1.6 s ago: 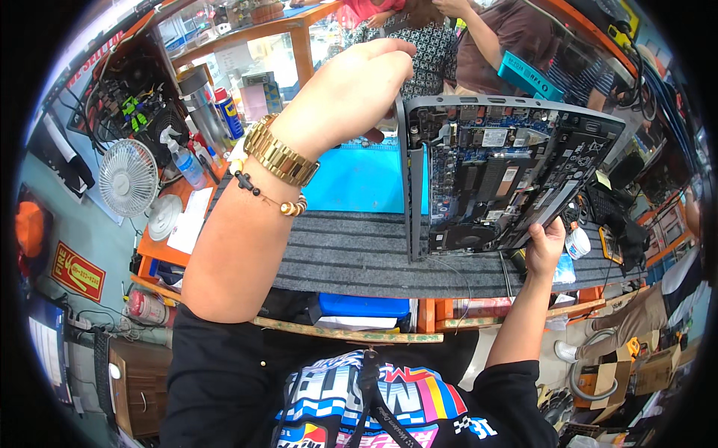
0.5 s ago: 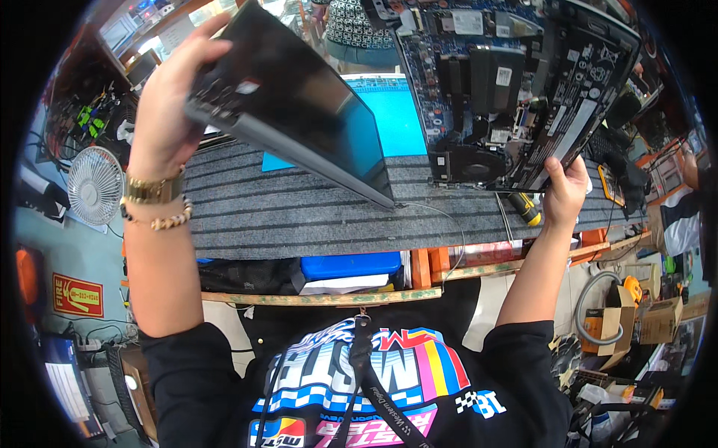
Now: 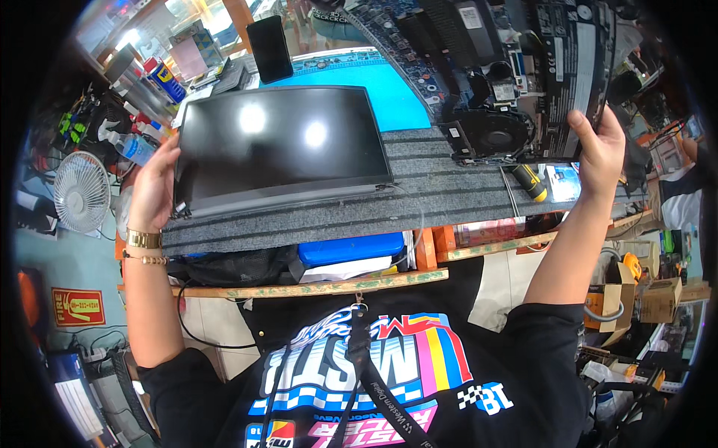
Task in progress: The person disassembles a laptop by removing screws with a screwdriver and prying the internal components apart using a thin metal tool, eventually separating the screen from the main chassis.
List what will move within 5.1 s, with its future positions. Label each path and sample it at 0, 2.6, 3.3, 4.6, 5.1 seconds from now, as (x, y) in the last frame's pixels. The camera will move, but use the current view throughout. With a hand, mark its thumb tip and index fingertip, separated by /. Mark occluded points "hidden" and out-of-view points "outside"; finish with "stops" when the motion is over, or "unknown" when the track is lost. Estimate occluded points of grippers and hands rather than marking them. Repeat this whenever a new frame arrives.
open laptop chassis with exposed motherboard: (499, 67) (297, 109) (289, 101) (245, 98) (252, 96)
laptop screen assembly with hinges and cables: (278, 148) (307, 172) stops
thin metal tweezers: (509, 193) (509, 193) (502, 183) (429, 193) (423, 195)
left hand: (172, 148)/(186, 132) (138, 118)/(168, 92) (164, 138)/(192, 118) (149, 147)/(174, 124) (151, 145)/(176, 121)
right hand: (569, 111)/(570, 95) (479, 35)/(498, 30) (499, 179)/(502, 181) (419, 200)/(416, 192) (414, 203)/(411, 195)

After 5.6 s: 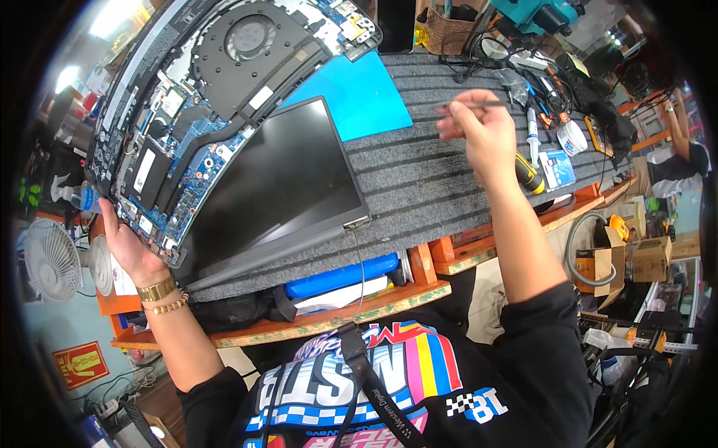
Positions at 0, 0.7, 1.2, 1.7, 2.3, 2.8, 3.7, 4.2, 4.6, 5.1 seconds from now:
open laptop chassis with exposed motherboard: (208, 112) (211, 112) (214, 113) (197, 110) (213, 110) (250, 111) (197, 143) (128, 196) (126, 208) (123, 210)
thin metal tweezers: (473, 105) (452, 76) (465, 159) (476, 176) stops
right hand: (453, 104)/(453, 101) (440, 71)/(441, 72) (449, 146)/(469, 166) (398, 218)/(393, 194) (403, 217)/(400, 211) (407, 143)/(380, 124) (374, 195)/(368, 167) (269, 300)/(252, 286) (215, 296)/(208, 293) (217, 294)/(208, 291)

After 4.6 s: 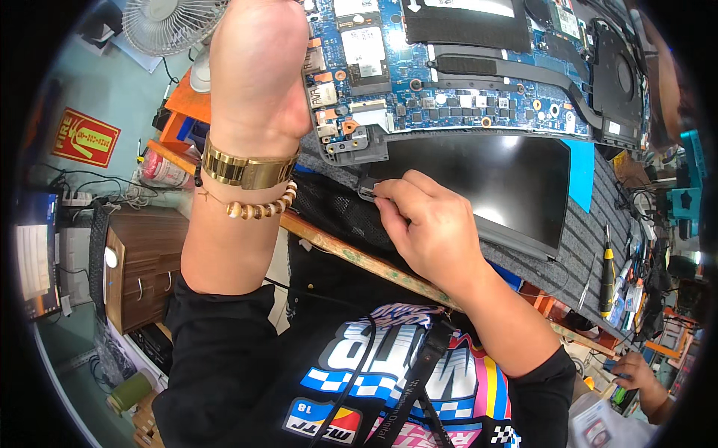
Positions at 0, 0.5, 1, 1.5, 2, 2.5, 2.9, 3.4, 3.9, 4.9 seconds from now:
open laptop chassis with exposed motherboard: (494, 62) (484, 56) (426, 43) (390, 35) (387, 35) (388, 38) (396, 30) (440, 41) (403, 120) (416, 173)
laptop screen assembly with hinges and cables: (482, 185) (482, 185) (482, 185) (482, 185) (482, 185) (482, 185) (482, 185) (482, 185) (482, 185) (500, 169)
left hand: outside outside (240, 3)/outside (234, 34)/(274, 12) (231, 36)/(269, 13) (232, 40)/(267, 16) (216, 24)/outside outside (90, 198)/(219, 100) (130, 338)/(180, 298)
right hand: (384, 203)/(382, 194) (383, 200)/(380, 192) (590, 263)/(592, 248) (548, 267)/(550, 262) (548, 265)/(550, 262) (548, 266)/(551, 262) (538, 299)/(542, 295) (476, 317)/(481, 298) (479, 305)/(490, 292) (545, 247)/(550, 236)

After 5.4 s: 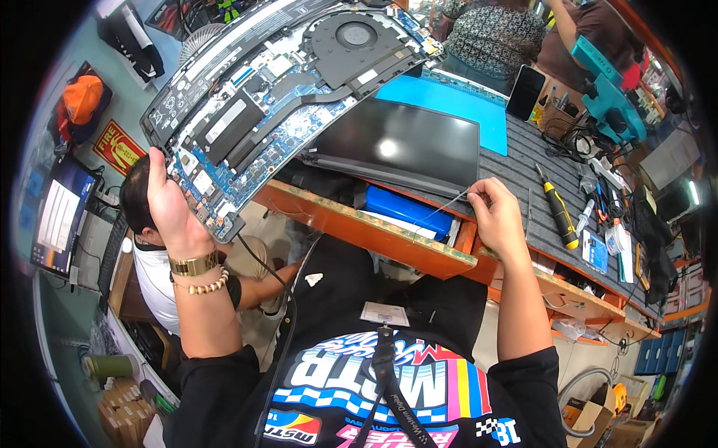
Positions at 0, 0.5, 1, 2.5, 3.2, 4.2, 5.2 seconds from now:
open laptop chassis with exposed motherboard: (275, 101) (285, 101) (305, 93) (327, 39) (386, 53) (476, 111) (473, 55)
laptop screen assembly with hinges and cables: (398, 143) (400, 156) (408, 171) (425, 169) (423, 184) stops
left hand: (156, 148)/(189, 120) (159, 141)/(193, 113) (182, 126)/(217, 103) (200, 52)/(232, 39) (264, 3)/(305, 6) (364, 55)/(445, 61) (436, 31)/(425, 15)
right hand: (473, 196)/(475, 194) (481, 206)/(483, 205) (493, 228)/(494, 231) (503, 194)/(488, 197) (522, 166)/(523, 169) (567, 159)/(547, 153) (524, 117)/(525, 107)

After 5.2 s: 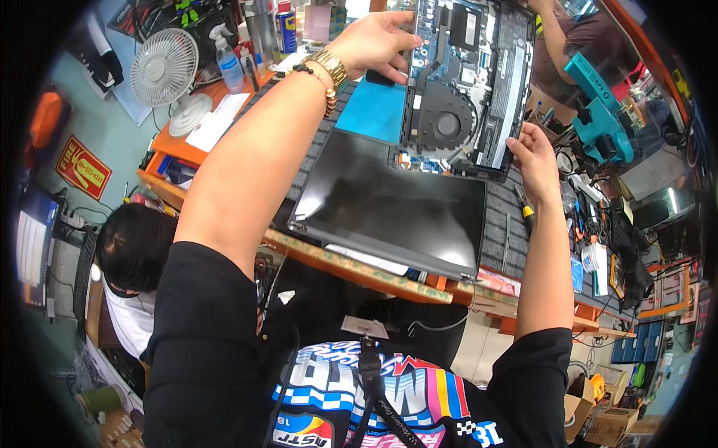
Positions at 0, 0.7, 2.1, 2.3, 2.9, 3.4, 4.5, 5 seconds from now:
open laptop chassis with exposed motherboard: (466, 78) (464, 46) (467, 110) stops
laptop screen assembly with hinges and cables: (393, 204) (393, 204) (393, 204) (391, 205) (392, 197) (388, 188) stops
left hand: (422, 42)/(410, 20) (429, 22)/(423, 11) (386, 223)/(394, 206) (384, 271)/(393, 254) (390, 261)/(399, 253) (387, 247)/(392, 240) stops
right hand: (508, 138)/(509, 126) (483, 98)/(494, 91) (498, 248)/(494, 235) (470, 288)/(473, 278) (467, 277)/(469, 277) (462, 266)/(465, 265) stops

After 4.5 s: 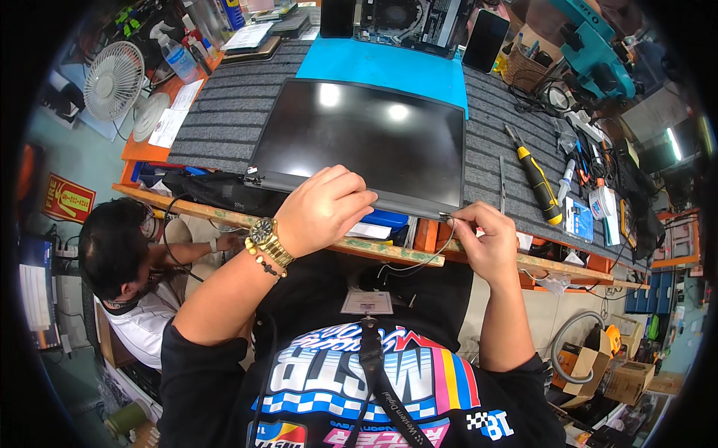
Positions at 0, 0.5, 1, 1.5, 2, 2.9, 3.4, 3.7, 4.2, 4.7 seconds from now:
laptop screen assembly with hinges and cables: (361, 143) (364, 143) (362, 139) (367, 123) (372, 116) (367, 119) (368, 118) (367, 118) (369, 116) (375, 115)
left hand: (364, 210)/(369, 200) (366, 209)/(369, 199) (358, 197)/(365, 183) (362, 151)/(364, 139) (362, 137)/(362, 127) (355, 152)/(357, 138) (353, 148)/(355, 135) (352, 149)/(355, 135) (381, 160)/(395, 135) (386, 154)/(400, 130)
right hand: (452, 221)/(455, 220) (454, 222)/(456, 220) (462, 208)/(467, 211) (485, 164)/(484, 172) (495, 151)/(490, 161) (490, 157)/(487, 170) (490, 154)/(486, 168) (491, 152)/(485, 166) (480, 156)/(486, 167) (490, 164)/(488, 154)

